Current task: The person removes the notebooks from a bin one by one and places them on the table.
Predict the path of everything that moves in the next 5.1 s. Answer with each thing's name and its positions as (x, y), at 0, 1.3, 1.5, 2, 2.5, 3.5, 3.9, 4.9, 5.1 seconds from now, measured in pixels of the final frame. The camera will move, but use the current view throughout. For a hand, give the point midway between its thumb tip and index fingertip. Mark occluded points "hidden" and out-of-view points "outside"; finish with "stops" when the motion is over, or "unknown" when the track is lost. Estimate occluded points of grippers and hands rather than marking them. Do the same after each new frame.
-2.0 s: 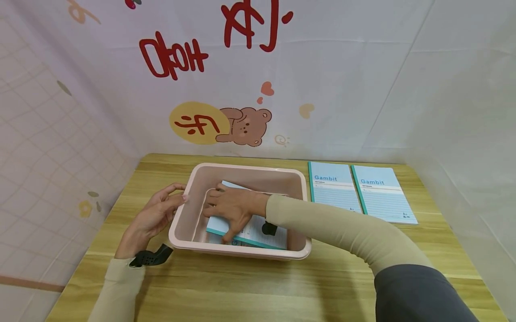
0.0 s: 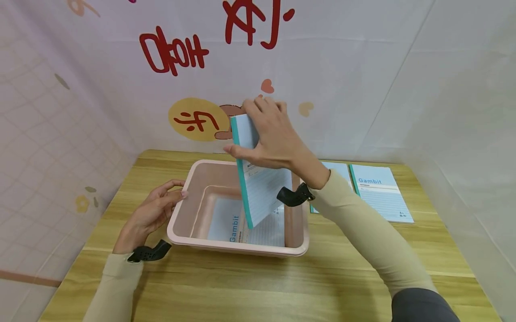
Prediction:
light blue Gambit notebook with teal spine: (260, 172) (347, 169) (353, 178) (345, 204) (343, 233) (346, 252) (346, 255) stops
right hand: (234, 132) (338, 131) (339, 143) (329, 170) (319, 202) (320, 220) (321, 223) (331, 190) (329, 180)

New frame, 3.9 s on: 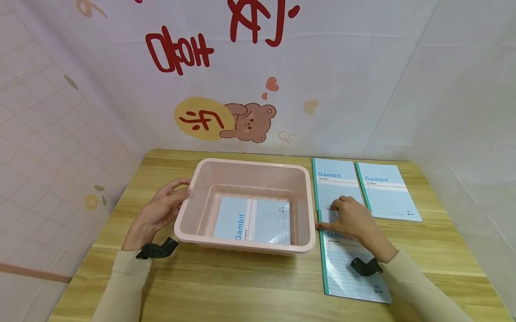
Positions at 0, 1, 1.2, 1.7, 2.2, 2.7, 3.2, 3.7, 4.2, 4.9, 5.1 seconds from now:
right hand: (326, 221) (337, 188) (334, 178) (312, 168) (284, 168) (262, 172) (242, 179) (227, 195) (218, 209) (214, 226) (217, 228)

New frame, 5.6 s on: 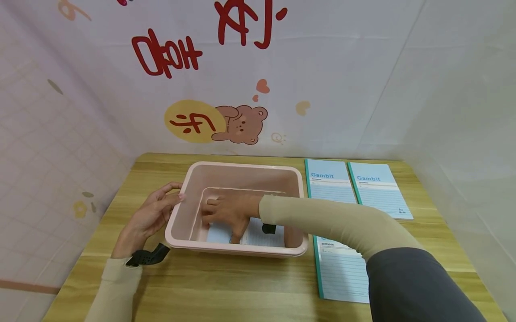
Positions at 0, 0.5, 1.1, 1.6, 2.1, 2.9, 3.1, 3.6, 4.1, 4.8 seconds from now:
light blue Gambit notebook with teal spine: (246, 224) (247, 224) (246, 222) (244, 217) (237, 213) (234, 203) (233, 201) (236, 193) (253, 181) (313, 156)
right hand: (218, 238) (216, 237) (214, 235) (210, 232) (203, 224) (197, 203) (198, 201) (203, 186) (222, 159) (293, 124)

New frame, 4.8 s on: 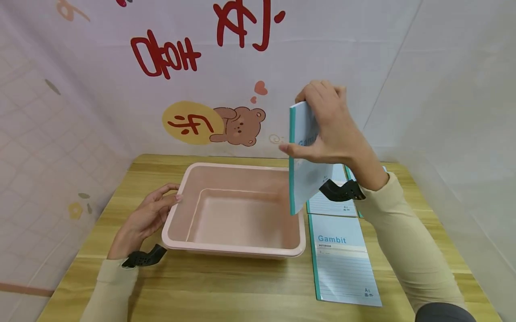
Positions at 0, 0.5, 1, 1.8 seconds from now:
light blue Gambit notebook with teal spine: (310, 156) (357, 166) (388, 195) (404, 244)
right hand: (291, 124) (346, 134) (374, 168) (376, 212)

